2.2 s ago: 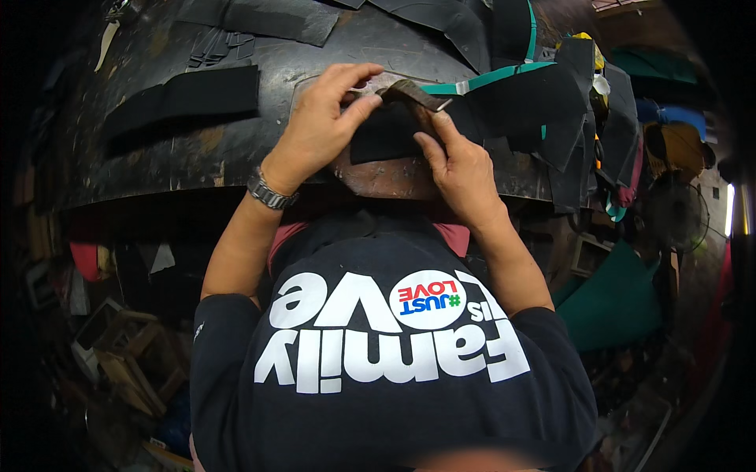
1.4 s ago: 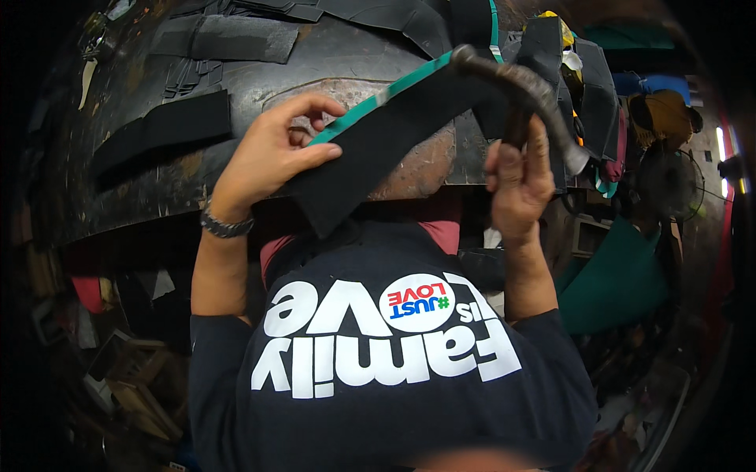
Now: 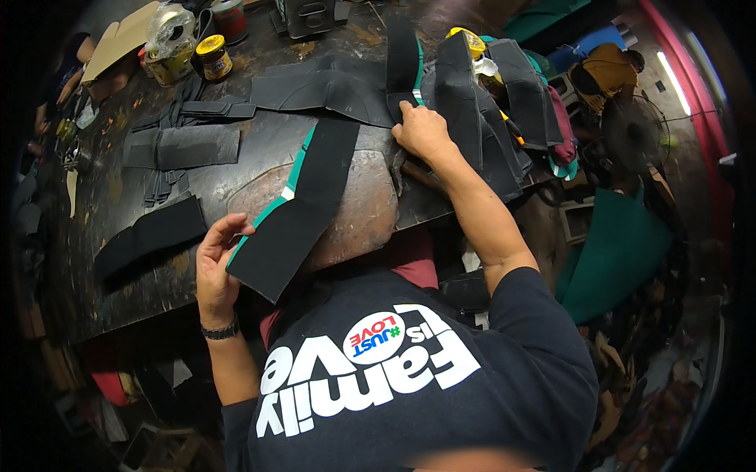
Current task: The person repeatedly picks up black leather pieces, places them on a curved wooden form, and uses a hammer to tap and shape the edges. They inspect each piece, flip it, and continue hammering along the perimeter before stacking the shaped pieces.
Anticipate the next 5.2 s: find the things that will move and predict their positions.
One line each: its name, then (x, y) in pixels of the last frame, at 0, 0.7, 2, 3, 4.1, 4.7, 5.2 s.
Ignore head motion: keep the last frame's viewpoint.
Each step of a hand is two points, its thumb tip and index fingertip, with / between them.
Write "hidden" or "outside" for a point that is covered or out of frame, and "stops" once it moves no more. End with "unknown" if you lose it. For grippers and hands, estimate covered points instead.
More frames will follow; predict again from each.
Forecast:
black leather piece with green trim: (305, 209) (308, 210) (317, 209) (444, 99) (467, 75) (471, 75) (458, 73)
black leather piece with green trim: (404, 73) (408, 73) (346, 183) hidden hidden hidden hidden
left hand: (241, 248)/(239, 215) (277, 254)/(270, 219) (253, 128)/(268, 122) (316, 182)/(323, 171) (330, 187)/(338, 180) (337, 189)/(345, 182) (340, 193)/(347, 187)
right hand: (403, 124)/(406, 113) (394, 118)/(403, 107) (355, 216)/(349, 170) (454, 96)/(466, 78) (456, 87)/(483, 58) (493, 69)/(517, 68) (451, 76)/(496, 53)

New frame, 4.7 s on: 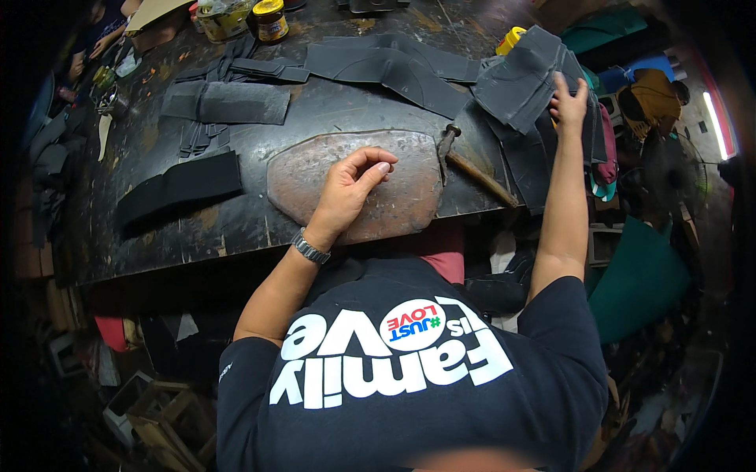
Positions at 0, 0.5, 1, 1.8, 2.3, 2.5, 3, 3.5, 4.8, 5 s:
black leather piece with green trim: (526, 78) (515, 74) (541, 78) (550, 90) stops
black lining strip with green edge: (177, 188) (177, 188) (177, 188) (177, 188) (177, 188) (177, 188) (177, 188) (177, 180) (353, 180) (354, 183)
left hand: (384, 166)/(393, 161) (386, 171)/(394, 166) (387, 175)/(393, 170) (366, 163)/(382, 164) (357, 198)/(360, 188) (352, 199)/(353, 192) (245, 183)/(236, 172) (172, 192)/(174, 177) (213, 174)/(197, 161) (210, 165)/(196, 156)
right hand: (549, 76)/(572, 80) (507, 75)/(554, 61) (549, 80)/(571, 67) (393, 137)/(332, 127) (413, 159)/(348, 138) (399, 183)/(345, 144) (353, 210)/(330, 149) (330, 223)/(309, 196) (431, 185)/(429, 154) (447, 175)/(456, 142)

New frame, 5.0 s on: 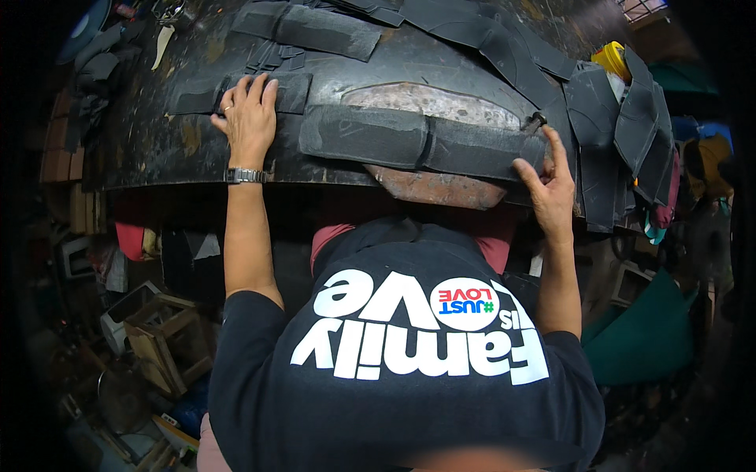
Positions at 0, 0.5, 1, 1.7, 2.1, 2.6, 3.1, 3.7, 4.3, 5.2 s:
black lining strip with green edge: (425, 142) (427, 145) (433, 148) (436, 127) (436, 127) (436, 127) (436, 127) (438, 133) (440, 140) (442, 169)
curved black leather heel piece: (487, 40) (487, 40) (491, 39) (440, 168) (439, 167) (439, 147) (439, 147) (438, 145) (428, 154) (422, 188)
left hand: (276, 87)/(262, 76) (448, 202)/(464, 149) (453, 208)/(465, 159) (413, 157)/(410, 136) (409, 150)/(400, 139) (411, 136)/(403, 127) (410, 141)/(402, 133) (410, 141)/(400, 118) (423, 138)/(439, 124) (425, 170)/(436, 139)
right hand: (523, 162)/(539, 133) (541, 165)/(553, 139) (486, 67)/(508, 20) (469, 217)/(468, 116) (472, 158)/(482, 151) (469, 145)/(481, 136) (470, 147)/(481, 138) (469, 146)/(479, 137) (465, 159)/(472, 146) (465, 189)/(472, 178)

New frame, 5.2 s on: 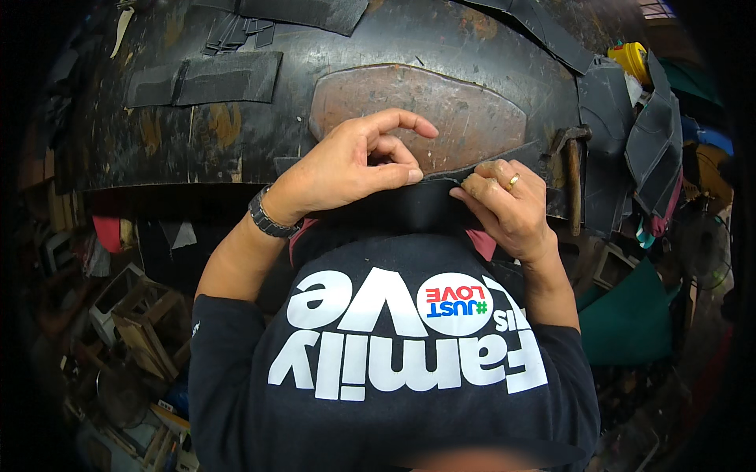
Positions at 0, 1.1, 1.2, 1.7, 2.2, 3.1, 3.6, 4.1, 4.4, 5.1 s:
black lining strip with green edge: (435, 176) (447, 152) (447, 151) hidden hidden hidden (415, 150) (410, 146) (419, 154) hidden
curved black leather heel piece: (411, 206) (410, 196) (410, 197) (404, 196) (409, 196) (405, 190) (414, 158) (420, 163) (423, 167) (457, 159)
left hand: (415, 177)/(430, 138) (398, 183)/(420, 147) (395, 182)/(420, 149) (381, 181)/(408, 136) (381, 182)/(419, 153) (380, 178)/(393, 136) (377, 150)/(376, 120) (366, 171)/(370, 142) (366, 148)/(350, 102) (408, 118)/(392, 85)
right hand: (459, 195)/(469, 187) (502, 179)/(507, 126) (502, 175)/(514, 124) (479, 146)/(493, 100) (470, 137)/(478, 95) (493, 130)/(507, 83) (468, 167)/(452, 142) (460, 174)/(441, 165) (479, 194)/(477, 174) (474, 70)/(456, 75)

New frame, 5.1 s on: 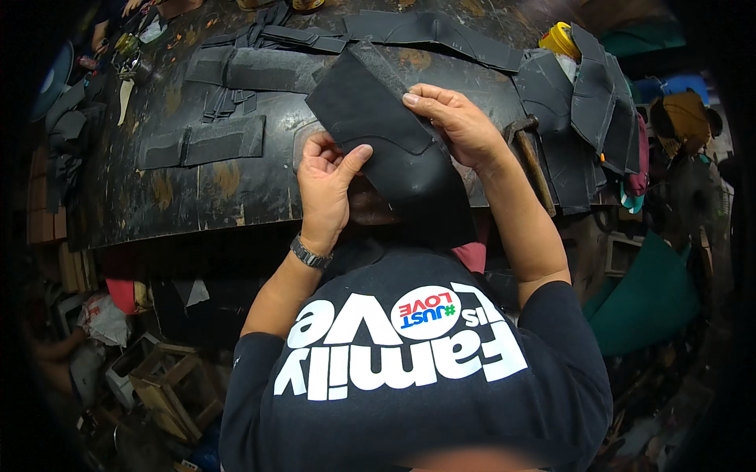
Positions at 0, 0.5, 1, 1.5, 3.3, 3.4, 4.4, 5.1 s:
wooden-handled hammer: (530, 156) (530, 156) (530, 156) (530, 156) (530, 156) (530, 156) hidden (517, 146)
curved black leather heel piece: (413, 171) (408, 176) (404, 175) (398, 182) (387, 218) (387, 218) hidden hidden
left hand: (367, 148)/(350, 125) (380, 169)/(377, 149) (368, 163)/(378, 154) (377, 157)/(384, 148) (316, 118)/(313, 116) (316, 119)/(313, 117) (308, 181)/(314, 164) (377, 142)/(365, 119)
right hand: (406, 96)/(396, 104) (404, 106)/(399, 116) (407, 102)/(400, 111) (414, 155)/(414, 101) (383, 168)/(360, 105) (383, 170)/(359, 107) (462, 158)/(424, 130) (508, 162)/(514, 139)

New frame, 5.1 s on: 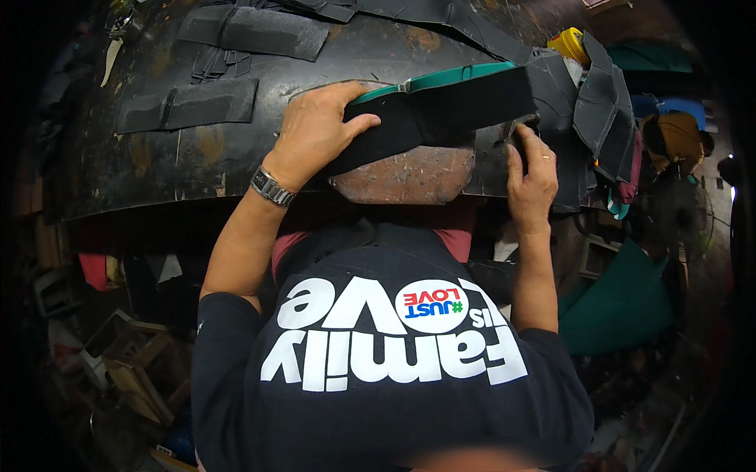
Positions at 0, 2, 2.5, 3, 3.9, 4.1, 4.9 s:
wooden-handled hammer: (516, 139) (492, 129) (546, 148) (501, 160) (412, 170) (415, 134) (548, 130)
black lining strip with green edge: (411, 116) (357, 153) (455, 123) (456, 121) (460, 115) (459, 114) (394, 143)
left hand: (377, 118)/(366, 93) (321, 152)/(319, 123) (431, 116)/(429, 93) (432, 118)/(427, 91) (339, 122)/(338, 98) (361, 129)/(362, 97) (361, 148)/(365, 117)
right hand: (507, 153)/(515, 132) (493, 151)/(500, 122) (525, 175)/(542, 143) (496, 180)/(502, 156) (418, 195)/(409, 158) (419, 162)/(419, 130) (526, 171)/(543, 126)

